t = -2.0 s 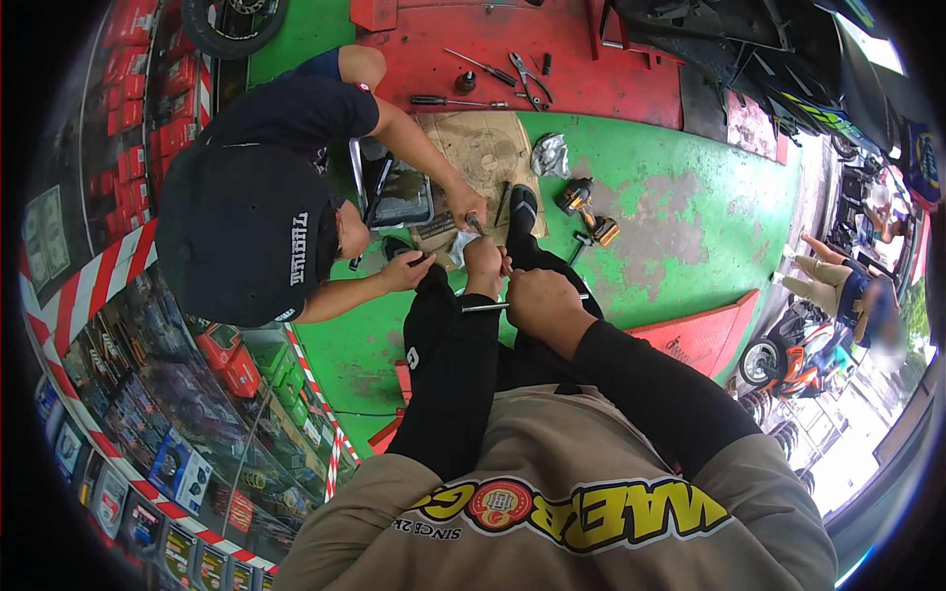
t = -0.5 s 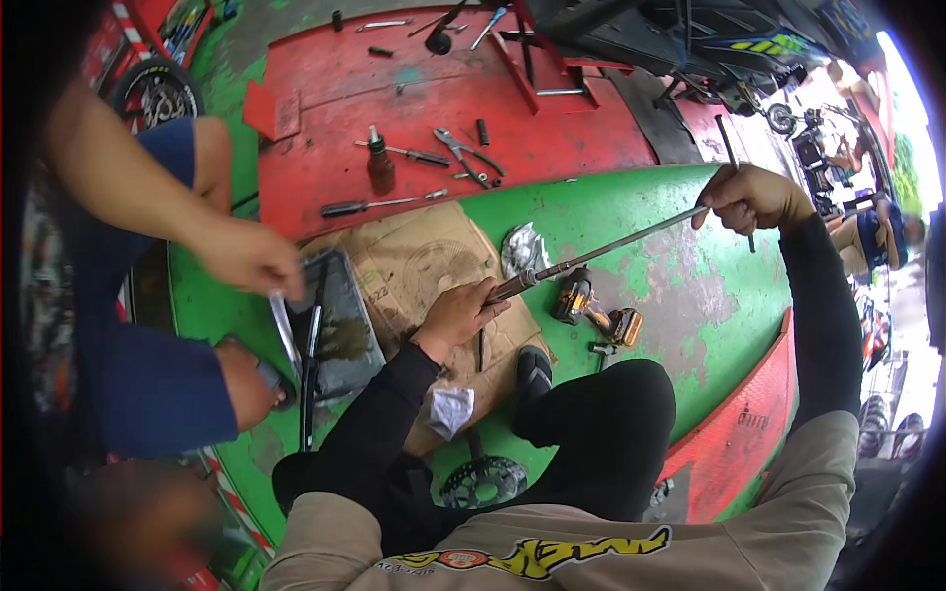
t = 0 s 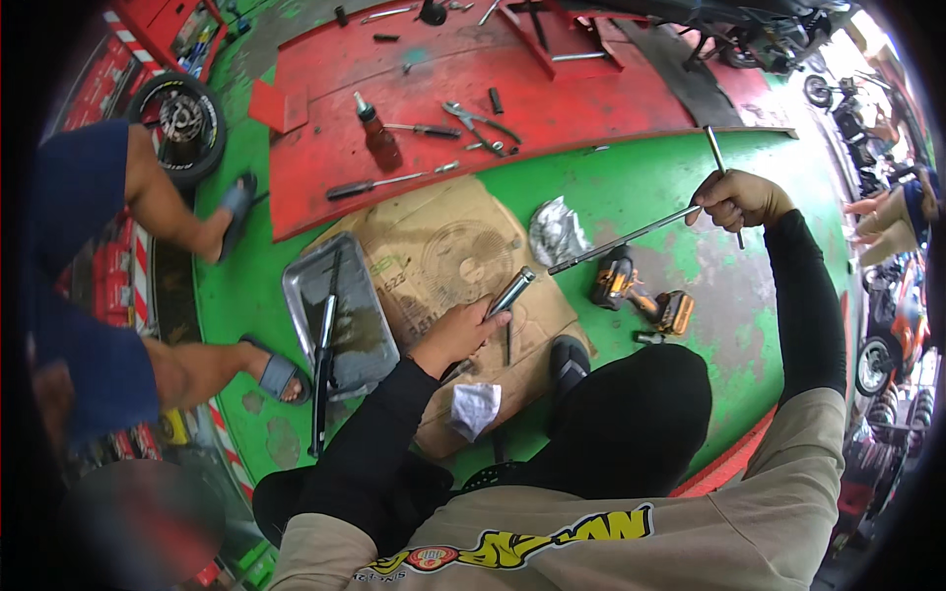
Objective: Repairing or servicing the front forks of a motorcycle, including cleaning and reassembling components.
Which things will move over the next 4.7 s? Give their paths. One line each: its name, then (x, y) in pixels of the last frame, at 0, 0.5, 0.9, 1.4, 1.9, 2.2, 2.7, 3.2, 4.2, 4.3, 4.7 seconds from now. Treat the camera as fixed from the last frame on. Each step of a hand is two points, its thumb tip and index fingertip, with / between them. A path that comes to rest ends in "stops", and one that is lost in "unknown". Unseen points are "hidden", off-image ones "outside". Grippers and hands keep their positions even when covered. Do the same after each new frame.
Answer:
black fork leg with chrome tube: (482, 318) (391, 380) (445, 363) (471, 332) (464, 345) (418, 347) (298, 400) (319, 429) stops
steel T-handle wrench: (650, 229) (547, 275) (575, 275) (589, 276) (598, 251) (579, 206) (428, 279) (398, 348) (415, 345) (405, 361) (408, 355)
left hand: (509, 317)/(495, 319) (418, 367)/(408, 372) (468, 357)/(448, 359) (491, 327)/(467, 323) (472, 373)/(453, 359) (426, 370)/(410, 345) (307, 414)/(294, 401) (326, 439)/(313, 430) stops
right hand: (700, 202)/(692, 223) (564, 288)/(560, 299) (591, 271)/(574, 270) (582, 278)/(587, 285) (579, 271)/(576, 274) (594, 223)/(600, 242) (438, 286)/(451, 313) (411, 359)/(422, 381) (416, 352)/(425, 375) (412, 369)/(425, 390) (411, 364)/(424, 387)

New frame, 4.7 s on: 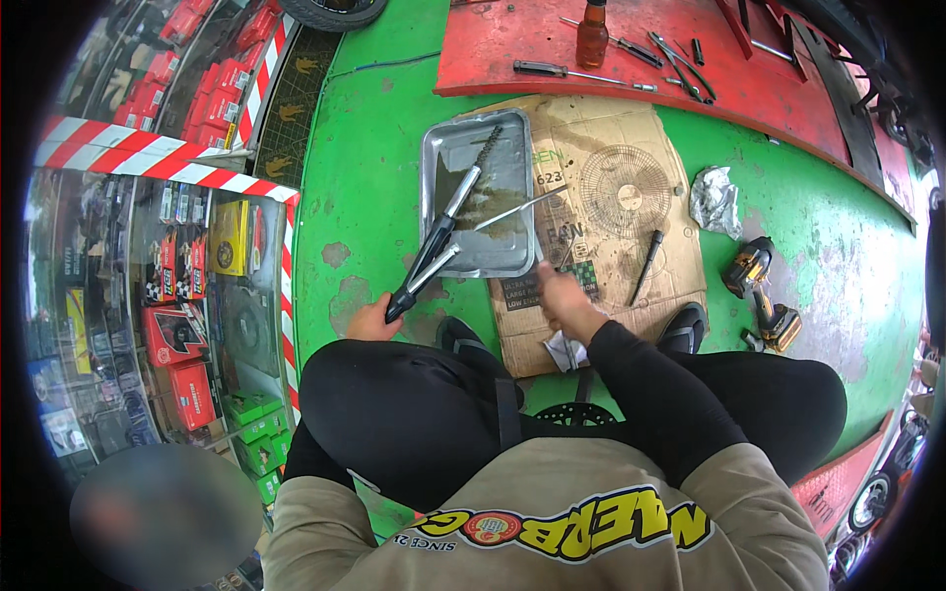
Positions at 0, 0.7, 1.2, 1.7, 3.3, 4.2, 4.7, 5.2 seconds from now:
black fork leg with chrome tube: (401, 303) (402, 301) (400, 304) (399, 304) (399, 304) (333, 241) (388, 190) (437, 192)
steel T-handle wrench: (540, 254) (536, 263) (553, 249) (566, 242) (580, 229) (616, 260) stops
left hand: (401, 318)/(390, 304) (403, 315)/(392, 303) (403, 318)/(392, 307) (402, 317)/(390, 307) (400, 318)/(389, 307) (354, 250)/(360, 230) (429, 199)/(429, 200) (484, 197)/(483, 189)
right hand: (539, 264)/(541, 293) (539, 272)/(539, 297) (553, 259)/(552, 285) (566, 253)/(548, 280) (580, 241)/(566, 264) (602, 282)/(610, 290) (601, 289)/(615, 294) (477, 162)/(477, 134)

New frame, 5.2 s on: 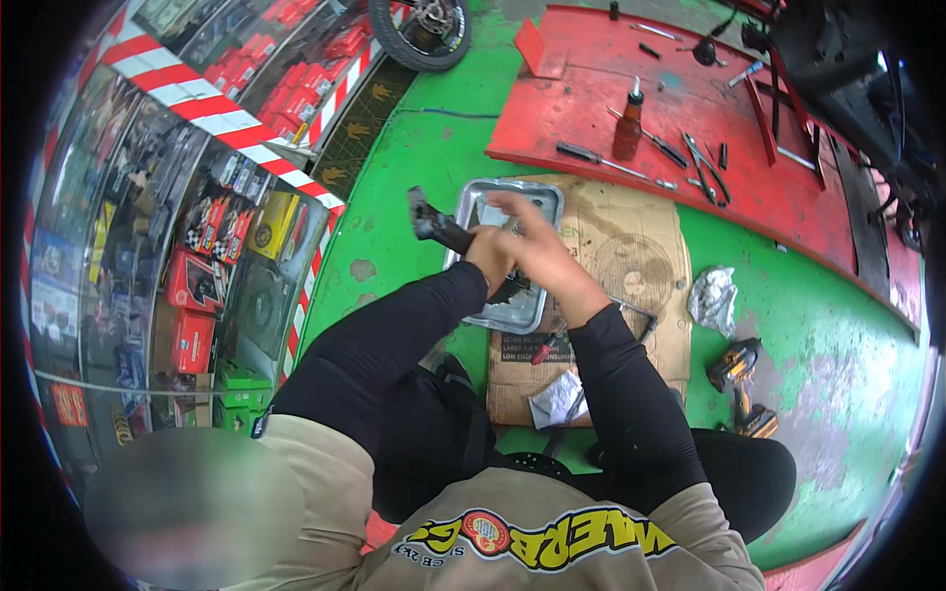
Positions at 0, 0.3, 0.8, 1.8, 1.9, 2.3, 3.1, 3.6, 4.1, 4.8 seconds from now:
black fork leg with chrome tube: (461, 241) (461, 223) (454, 209) (488, 225) (477, 229) (493, 241) (508, 226) (500, 225) stops
black socket extension: (649, 329) (649, 329) (649, 329) (647, 345) (638, 341) (654, 343) (511, 121) (389, 148) (395, 159) (354, 173)
left hand: (501, 255)/(502, 247) (533, 284)/(528, 265) (475, 236)/(471, 207) (500, 253)/(512, 226) (487, 255)/(499, 227) (500, 264)/(513, 237) (509, 252)/(515, 224) (507, 247)/(514, 218) (502, 244)/(507, 213) (508, 247)/(513, 222)
right hand: (498, 223)/(504, 199) (440, 243)/(463, 208) (448, 224)/(484, 173) (653, 338)/(663, 355) (631, 341)/(641, 361) (641, 341)/(640, 347) (511, 169)/(529, 158) (451, 117)/(469, 103) (453, 131)/(495, 102) (417, 165)/(430, 133)

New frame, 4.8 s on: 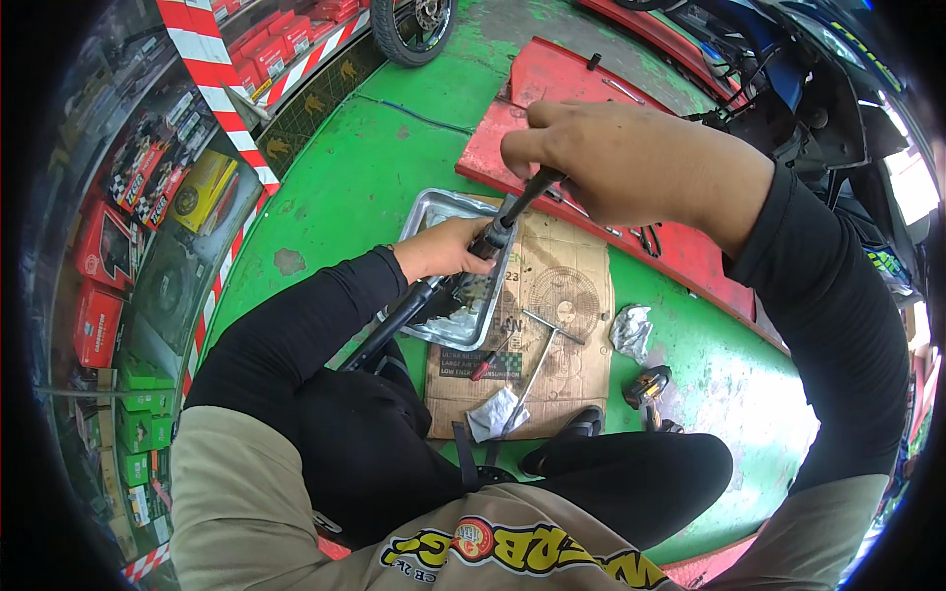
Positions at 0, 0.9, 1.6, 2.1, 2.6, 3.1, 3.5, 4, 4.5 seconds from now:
black socket extension: (535, 188) (529, 189) (583, 159) (585, 367) (562, 362) stops
right hand: (532, 189)/(540, 160) (554, 166)/(546, 132) (602, 156)/(606, 141) (584, 378)/(584, 381) (584, 202)/(579, 232) (531, 208)/(536, 196) (530, 212)/(543, 191) (528, 214)/(537, 195) (533, 207)/(534, 186)

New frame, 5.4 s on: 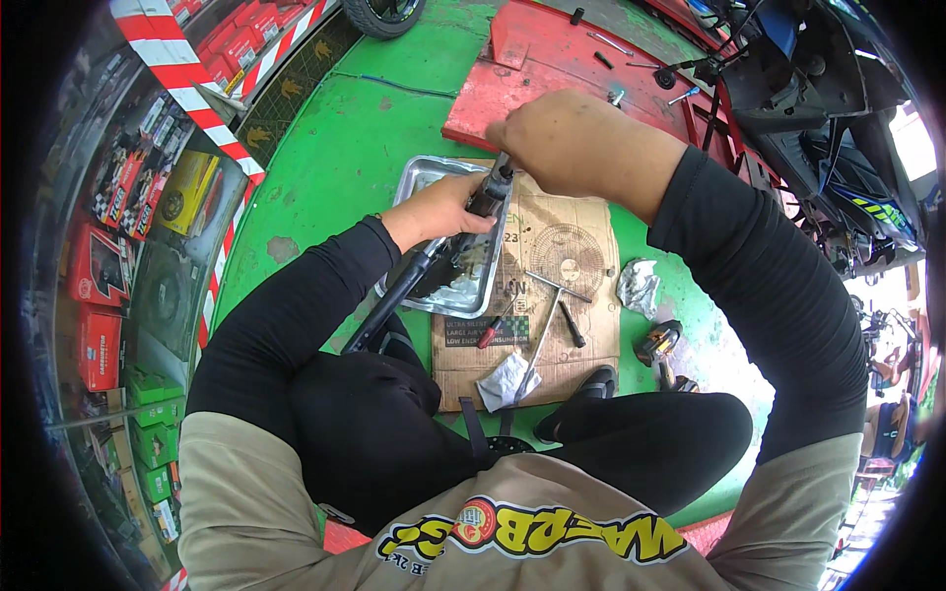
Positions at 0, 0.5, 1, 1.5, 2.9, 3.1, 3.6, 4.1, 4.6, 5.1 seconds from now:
black fork leg with chrome tube: (483, 202) (483, 200) (483, 203) (483, 195) (486, 195) (484, 192) (478, 192) (460, 193) (456, 203) (441, 201)
hex bit with bolt: hidden hidden hidden hidden (520, 145) (522, 145) (524, 156) (563, 182) (565, 256) (563, 264)
left hand: (493, 226)/(493, 193) (493, 226)/(493, 191) (493, 226)/(496, 190) (494, 217)/(492, 188) (495, 223)/(497, 188) (493, 221)/(495, 186) (491, 216)/(490, 185) (476, 217)/(472, 201) (472, 227)/(474, 207) (457, 223)/(462, 200)
right hand: (525, 167)/(513, 144) (518, 164)/(499, 146) (518, 173)/(518, 160) (526, 158)/(517, 145) (548, 138)/(549, 134) (554, 141)/(555, 136) (535, 162)/(527, 177) (557, 194)/(543, 204) (563, 271)/(563, 269) (565, 283)/(567, 273)

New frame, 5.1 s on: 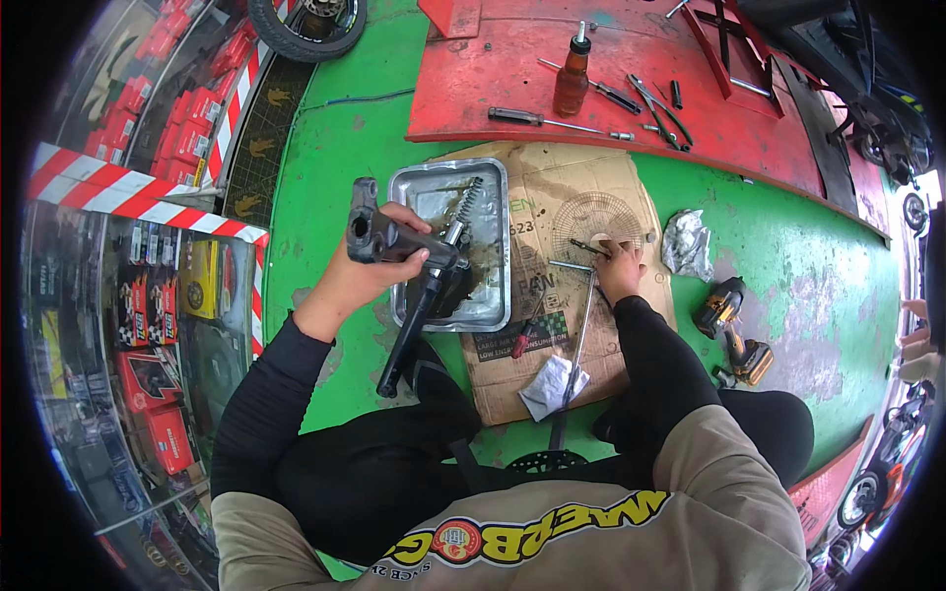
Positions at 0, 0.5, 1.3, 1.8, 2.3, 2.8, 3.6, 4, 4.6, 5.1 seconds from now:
black fork leg with chrome tube: (396, 241) (364, 208) (327, 314) (373, 359) (365, 359) (349, 406) (356, 367) (349, 372) (342, 344) (360, 312)
hex bit with bolt: (587, 247) (589, 254) (596, 254) (607, 262) stops
left hand: (423, 258)/(420, 230) (372, 213)/(357, 182) (291, 350)/(251, 310) (346, 380)/(305, 362) (330, 392)/(303, 379) (305, 458)/(282, 438) (318, 391)/(296, 377) (317, 389)/(290, 375) (298, 353)/(278, 335) (335, 318)/(308, 296)
right hand: (603, 258)/(604, 245) (601, 267)/(603, 248) (590, 271)/(597, 252) (573, 269)/(586, 253) (507, 280)/(515, 277) (504, 288)/(508, 289) stops

